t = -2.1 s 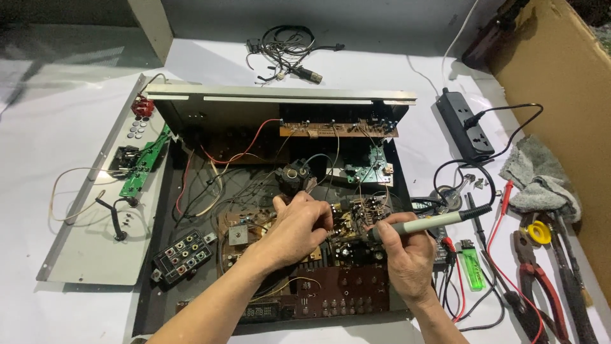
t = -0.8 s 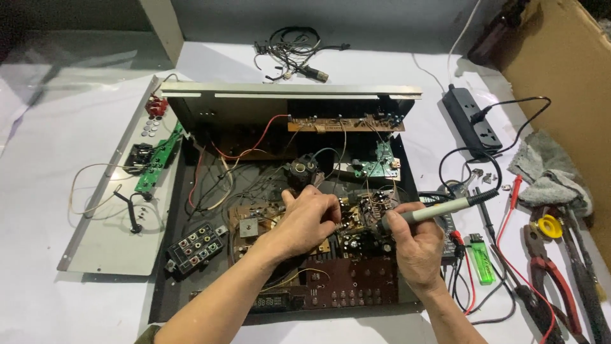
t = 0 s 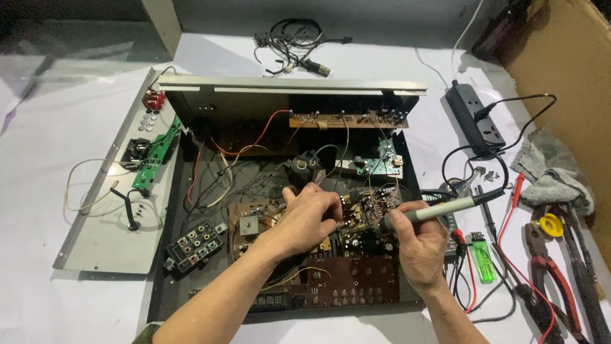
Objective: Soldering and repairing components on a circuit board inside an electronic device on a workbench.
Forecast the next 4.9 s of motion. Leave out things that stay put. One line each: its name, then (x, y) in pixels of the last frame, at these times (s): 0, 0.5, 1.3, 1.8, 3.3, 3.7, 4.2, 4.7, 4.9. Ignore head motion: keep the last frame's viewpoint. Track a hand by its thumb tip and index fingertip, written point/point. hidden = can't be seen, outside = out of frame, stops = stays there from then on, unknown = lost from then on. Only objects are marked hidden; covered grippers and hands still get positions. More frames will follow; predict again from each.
soldering iron with pale handle: (432, 211) (431, 212) (427, 215) (429, 213) (430, 214) (428, 221) (427, 225) stops
right hand: (394, 212)/(392, 218) (393, 212)/(392, 218) (389, 211)/(389, 216) (393, 214)/(392, 221) (392, 215)/(390, 219) (384, 223)/(385, 225) stops

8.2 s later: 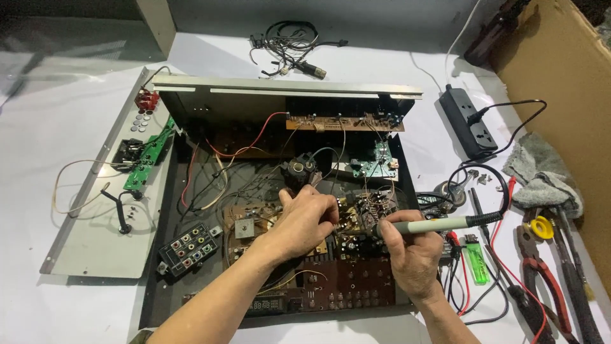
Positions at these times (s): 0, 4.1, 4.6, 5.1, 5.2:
soldering iron with pale handle: (424, 226) (519, 192) stops
right hand: (384, 223)/(384, 227) (528, 243)/(526, 234) (517, 284)/(514, 277) (467, 210)/(459, 198) (458, 205)/(442, 182)

